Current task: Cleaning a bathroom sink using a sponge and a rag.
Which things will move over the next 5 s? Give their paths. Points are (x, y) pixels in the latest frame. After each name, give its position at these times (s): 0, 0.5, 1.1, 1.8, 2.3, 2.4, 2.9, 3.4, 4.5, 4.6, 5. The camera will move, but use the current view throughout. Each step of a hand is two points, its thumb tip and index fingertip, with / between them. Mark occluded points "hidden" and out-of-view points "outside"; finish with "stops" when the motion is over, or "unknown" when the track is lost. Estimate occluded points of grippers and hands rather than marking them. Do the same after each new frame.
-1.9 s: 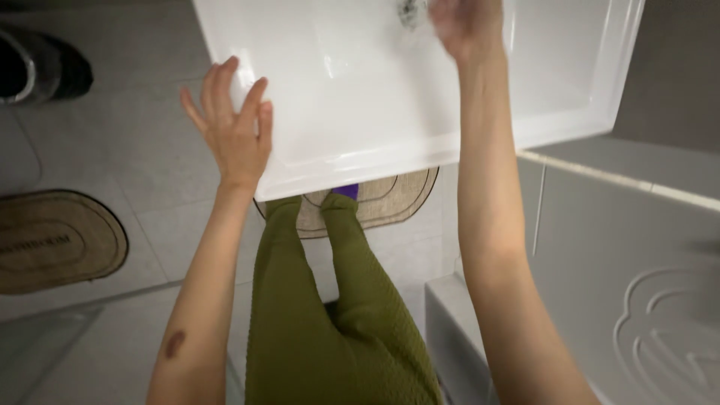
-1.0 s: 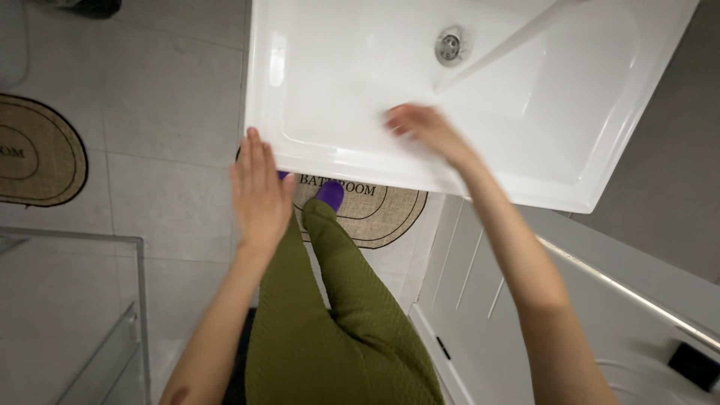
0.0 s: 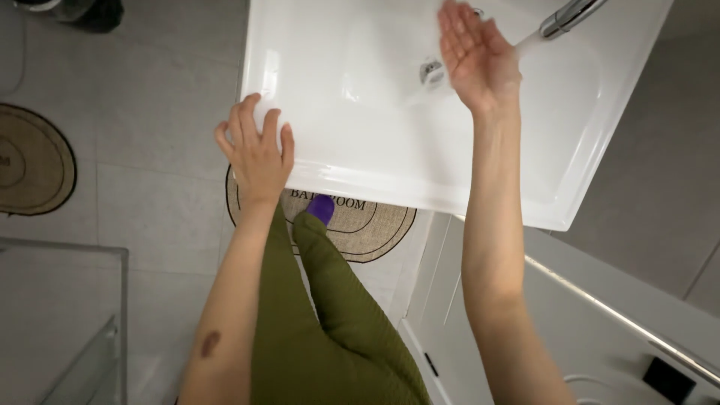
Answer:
left hand: (283, 129)/(275, 116) (281, 124)/(273, 113) outside (376, 47)/(379, 46) (348, 76)/(352, 78) (326, 100)/(329, 89) (278, 113)/(272, 84) (285, 117)/(281, 89) (280, 116)/(275, 91) (281, 115)/(276, 89) (286, 116)/(283, 92)
right hand: (491, 21)/(461, 4) (505, 37)/(485, 24) (500, 43)/(475, 28) (501, 45)/(483, 33) (482, 62)/(457, 64) (479, 55)/(454, 60) (490, 33)/(470, 8) (494, 58)/(479, 41) outside outside (493, 76)/(492, 54)

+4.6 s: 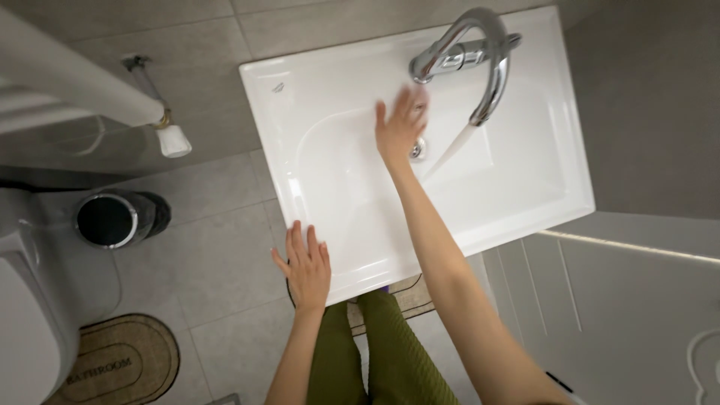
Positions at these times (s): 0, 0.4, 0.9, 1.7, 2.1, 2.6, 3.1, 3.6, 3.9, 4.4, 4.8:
left hand: (321, 244)/(310, 228) (324, 242)/(315, 227) (325, 245)/(317, 229) (322, 242)/(313, 228) (326, 242)/(316, 227) (322, 245)/(314, 232) (327, 245)/(318, 231) (322, 246)/(314, 235) (281, 279)/(275, 267) (336, 393)/(329, 378) (365, 371)/(357, 356)
right hand: (381, 104)/(408, 88) (456, 128)/(446, 115) (460, 120)/(450, 107) (453, 119)/(435, 113) (381, 155)/(375, 147) (274, 109)/(277, 78) (399, 127)/(411, 120) (450, 144)/(440, 140) (446, 133)/(445, 140) (332, 261)/(321, 270) (463, 213)/(466, 224)

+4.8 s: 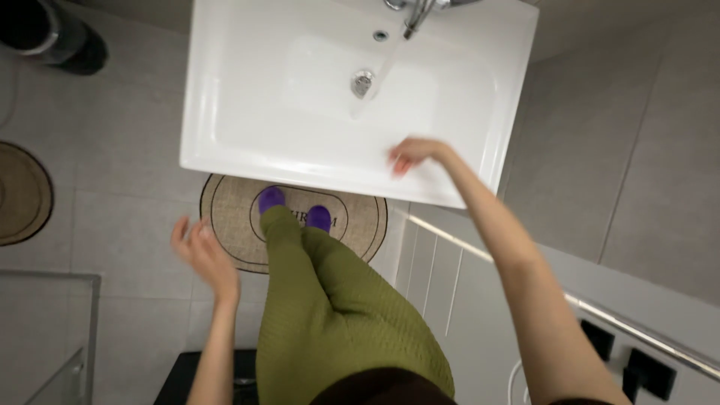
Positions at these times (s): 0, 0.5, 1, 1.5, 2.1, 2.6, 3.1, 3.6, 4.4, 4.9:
left hand: (207, 224)/(208, 213) (360, 29)/(373, 33) (266, 118)/(277, 119) (419, 142)/(421, 138) (355, 47)/(365, 50) (463, 149)/(470, 150) (416, 141)/(415, 136) (340, 89)/(348, 91) (363, 135)/(366, 108) unknown
right hand: (381, 147)/(381, 162) (381, 40)/(372, 41) (330, 105)/(330, 107) (435, 150)/(431, 158) (370, 58)/(359, 52) (469, 153)/(460, 154) (454, 179)/(480, 177) (386, 87)/(390, 86) (389, 157)/(410, 132) (388, 334)/(408, 334)

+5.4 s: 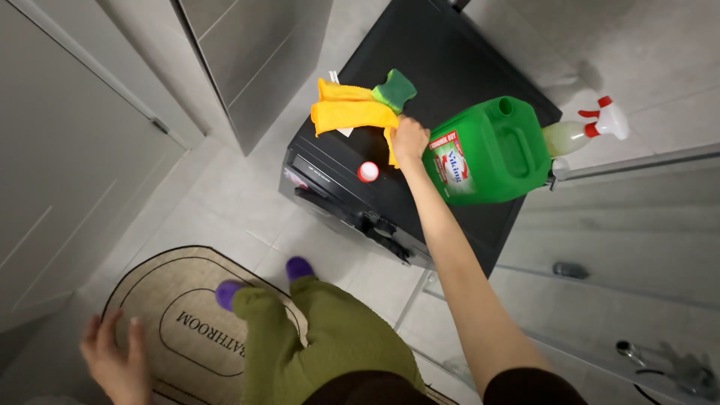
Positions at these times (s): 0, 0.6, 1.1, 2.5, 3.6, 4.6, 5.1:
yellow rag: (358, 113) (151, 351) outside outside outside outside outside
left hand: (135, 323)/(117, 321) (236, 275)/(172, 236) outside outside outside outside outside
right hand: (388, 131)/(402, 122) (258, 189)/(246, 171) outside outside outside outside outside

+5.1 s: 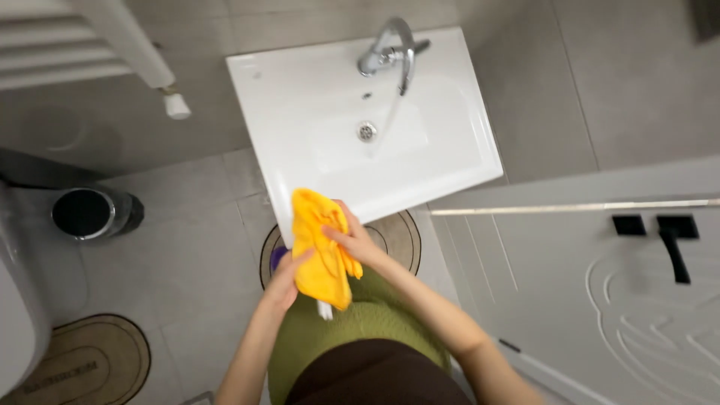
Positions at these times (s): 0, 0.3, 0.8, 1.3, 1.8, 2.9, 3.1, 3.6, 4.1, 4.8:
yellow rag: (321, 247) (365, 233) (364, 261) (357, 256) (366, 238) outside outside outside stops
left hand: (306, 250)/(317, 241) (359, 215)/(351, 211) (360, 244)/(357, 238) (354, 246)/(350, 242) (382, 225)/(364, 219) outside outside outside outside outside
right hand: (326, 232)/(321, 209) (387, 253)/(372, 238) (456, 50)/(442, 46) (412, 31)/(411, 22) (435, 189)/(421, 166) outside outside outside outside outside

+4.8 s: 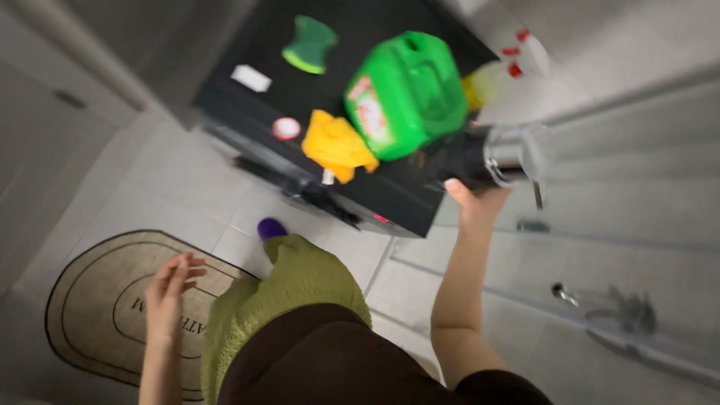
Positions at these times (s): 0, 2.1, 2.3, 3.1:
left hand: (181, 265)/(189, 259) (221, 363)/(236, 351) (212, 362)/(225, 350) (265, 306)/(268, 298)

